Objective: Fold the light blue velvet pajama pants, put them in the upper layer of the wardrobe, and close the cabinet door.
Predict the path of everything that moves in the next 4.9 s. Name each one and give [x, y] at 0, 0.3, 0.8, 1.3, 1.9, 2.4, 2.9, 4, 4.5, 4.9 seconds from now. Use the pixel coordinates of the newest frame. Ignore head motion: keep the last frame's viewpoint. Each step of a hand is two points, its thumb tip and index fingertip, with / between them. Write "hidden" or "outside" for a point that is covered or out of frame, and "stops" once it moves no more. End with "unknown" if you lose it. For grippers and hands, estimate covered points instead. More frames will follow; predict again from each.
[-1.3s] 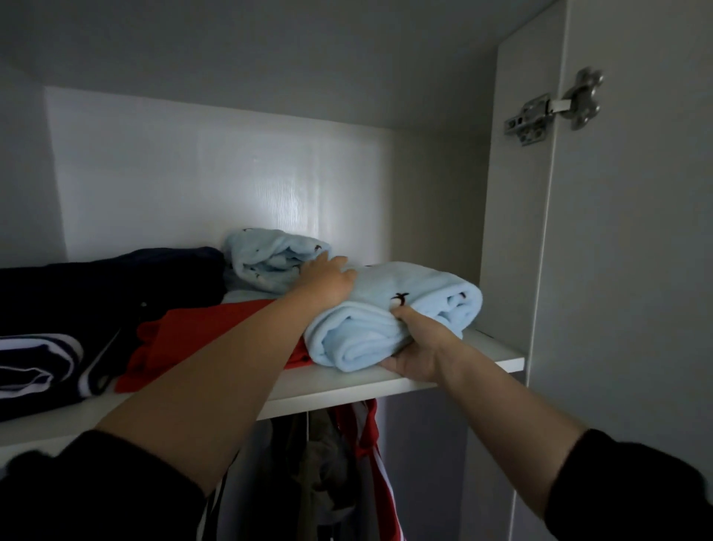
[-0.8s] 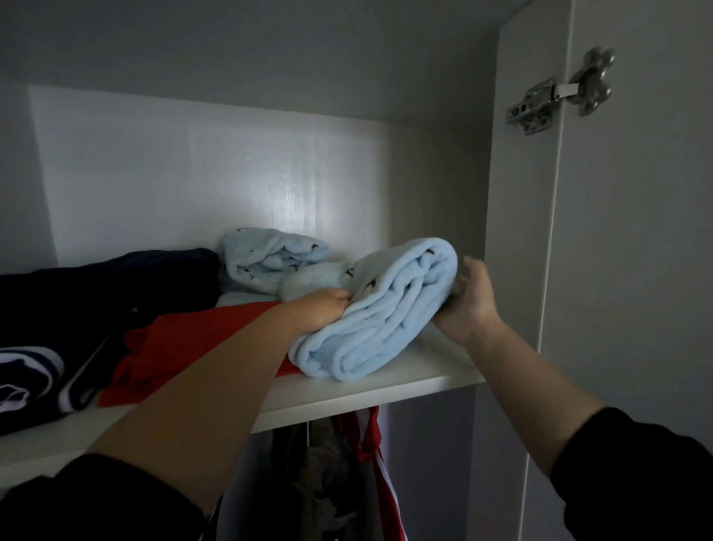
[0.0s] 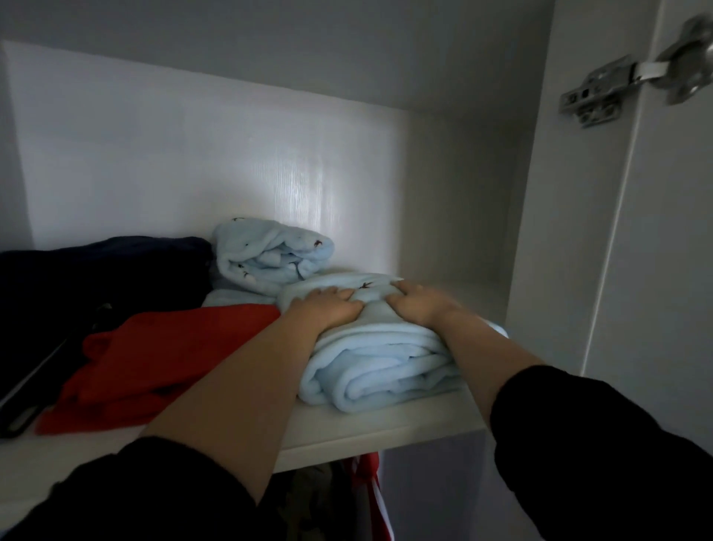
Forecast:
folded light blue velvet pajama pants: [379, 340] [384, 337] [399, 336] [399, 336] [399, 336] hidden hidden hidden hidden hidden
white right-hinged wardrobe door: [663, 273] [663, 273] [663, 273] outside outside outside [445, 481] outside stops
left hand: [361, 297]/[351, 288] [366, 303]/[363, 297] [451, 447]/[427, 361] unknown
right hand: [388, 294]/[391, 285] [419, 293]/[420, 302] [554, 506]/[539, 429] unknown

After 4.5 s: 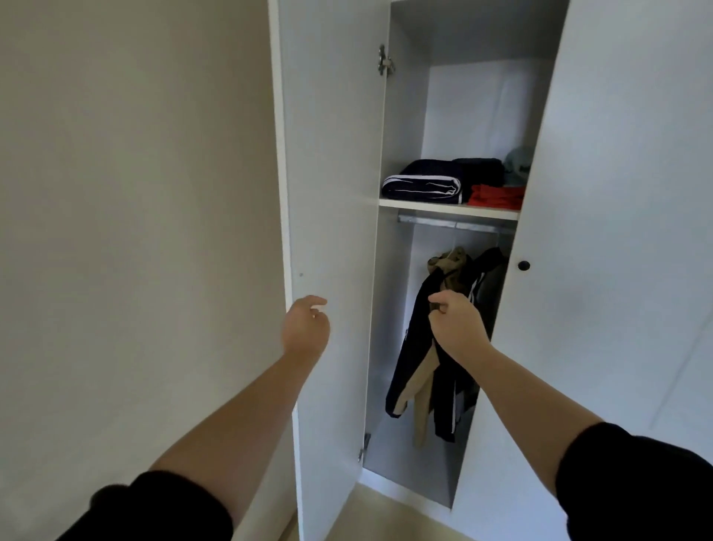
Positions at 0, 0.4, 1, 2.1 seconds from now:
white left-hinged wardrobe door: [332, 257] [296, 228] [339, 229] [455, 196]
left hand: [311, 316]/[325, 300] [298, 318]/[300, 293] [358, 332]/[371, 310] [473, 278]/[478, 233]
right hand: [436, 308]/[429, 292] [377, 284]/[371, 264] [373, 253]/[393, 240] [505, 231]/[539, 203]

